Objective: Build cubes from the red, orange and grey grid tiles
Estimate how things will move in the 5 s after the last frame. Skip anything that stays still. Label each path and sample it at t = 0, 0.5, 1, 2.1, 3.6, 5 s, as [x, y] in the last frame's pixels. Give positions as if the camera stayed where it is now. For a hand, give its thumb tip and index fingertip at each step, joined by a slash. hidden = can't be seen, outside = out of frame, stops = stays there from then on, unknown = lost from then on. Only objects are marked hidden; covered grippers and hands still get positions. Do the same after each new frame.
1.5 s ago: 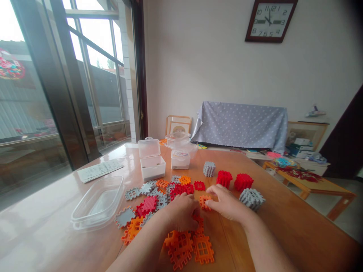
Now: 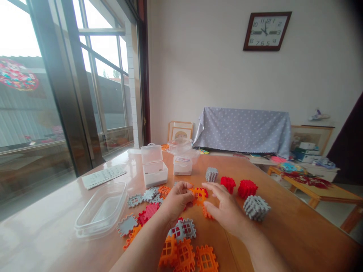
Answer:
orange grid tile: [199, 196] [201, 196] [213, 199] [210, 206] hidden hidden
orange grid tile: [206, 259] [206, 259] [206, 259] [211, 254] [209, 196] [211, 207]
left hand: [197, 196]/[192, 189] [201, 198]/[195, 191] [203, 202]/[198, 198] outside/[214, 245] [203, 196]/[199, 195] [206, 205]/[205, 198]
right hand: [209, 202]/[202, 186] [200, 205]/[201, 187] [216, 205]/[211, 186] [216, 197]/[214, 189] [215, 205]/[207, 186] [222, 212]/[226, 218]

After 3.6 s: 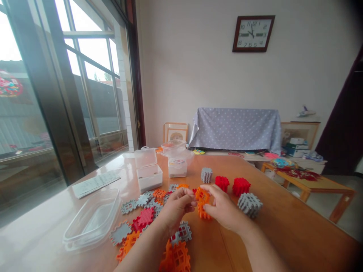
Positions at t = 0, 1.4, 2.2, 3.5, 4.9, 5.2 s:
orange grid tile: [202, 197] [205, 209] [205, 209] [205, 209] hidden hidden
orange grid tile: [181, 265] [181, 265] [178, 264] [192, 193] [205, 206] [203, 209]
left hand: [196, 198]/[193, 197] [200, 206]/[199, 200] [188, 193]/[187, 191] [189, 196]/[186, 196] stops
right hand: [209, 206]/[200, 188] [217, 212]/[220, 218] outside/[173, 247] [199, 191]/[197, 189] [209, 213]/[205, 193] [203, 205]/[201, 195]

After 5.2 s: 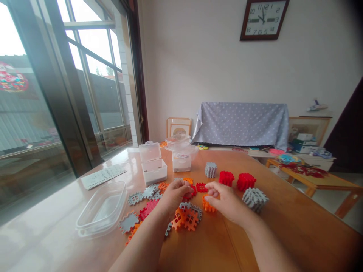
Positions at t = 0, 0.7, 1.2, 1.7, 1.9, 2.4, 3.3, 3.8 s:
orange grid tile: [191, 220] [193, 220] [198, 188] [206, 195] [215, 194] [210, 199] stops
left hand: [194, 190]/[190, 189] [194, 191]/[190, 190] [195, 186]/[194, 189] [199, 191]/[197, 192] [197, 189]/[194, 191] [201, 192]/[198, 191] [205, 190]/[206, 194] [205, 189]/[208, 195]
right hand: [208, 199]/[206, 189] [200, 219]/[198, 215] [205, 189]/[205, 191] [208, 201]/[201, 182] [215, 202]/[211, 183] [221, 197]/[217, 188] [223, 203]/[223, 209] [222, 207]/[225, 218]

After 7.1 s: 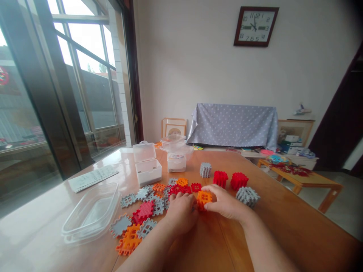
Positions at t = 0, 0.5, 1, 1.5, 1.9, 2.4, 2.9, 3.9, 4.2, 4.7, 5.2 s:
orange grid tile: [182, 181] [182, 181] [182, 181] [182, 181] [182, 181] [182, 181] [181, 183] [176, 189] [174, 199] [175, 202] [187, 188]
left hand: [195, 211]/[197, 210] [194, 209]/[196, 211] [195, 213]/[198, 214] [188, 201]/[191, 199] [180, 199]/[180, 197] [163, 182]/[163, 178] [150, 180]/[152, 176] unknown
right hand: [207, 206]/[202, 191] [219, 203]/[219, 204] [215, 209]/[219, 212] [219, 204]/[220, 207] [215, 193]/[217, 198] [210, 181]/[209, 184] [183, 183]/[186, 181] [176, 191]/[172, 186] [172, 196]/[166, 192] [175, 199]/[165, 190] [191, 189]/[186, 172]

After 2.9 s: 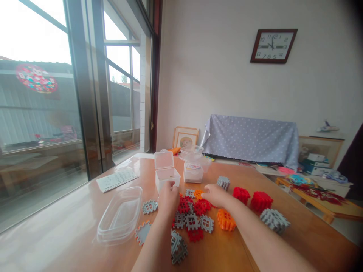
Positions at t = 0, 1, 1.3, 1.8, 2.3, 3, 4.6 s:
orange grid tile: [199, 194] [196, 201] [195, 211] [197, 214] [213, 202] [221, 200] [228, 214]
right hand: [203, 195]/[205, 193] [199, 203]/[193, 198] [195, 208]/[188, 202] [200, 212]/[189, 200] [219, 204]/[214, 185] [227, 209]/[222, 189] [243, 207]/[231, 199]

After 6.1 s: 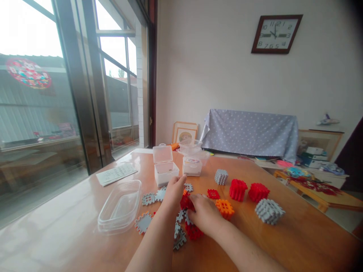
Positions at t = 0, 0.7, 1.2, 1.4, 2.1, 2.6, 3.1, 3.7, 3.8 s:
orange grid tile: hidden [196, 189] [201, 192] [204, 195] [228, 199] [226, 204] stops
left hand: [187, 174]/[186, 180] [190, 183]/[189, 182] [197, 189]/[197, 183] [201, 189]/[199, 183] [217, 191]/[209, 186] [222, 206]/[218, 202] [224, 207]/[219, 202] [182, 186]/[178, 186] [185, 190]/[179, 190]
right hand: [192, 211]/[190, 206] [200, 190]/[204, 175] [210, 196]/[207, 182] [215, 199]/[209, 183] [233, 208]/[229, 193] [234, 211]/[228, 196] [233, 212]/[226, 194] [231, 198]/[226, 189] [230, 198]/[226, 190]

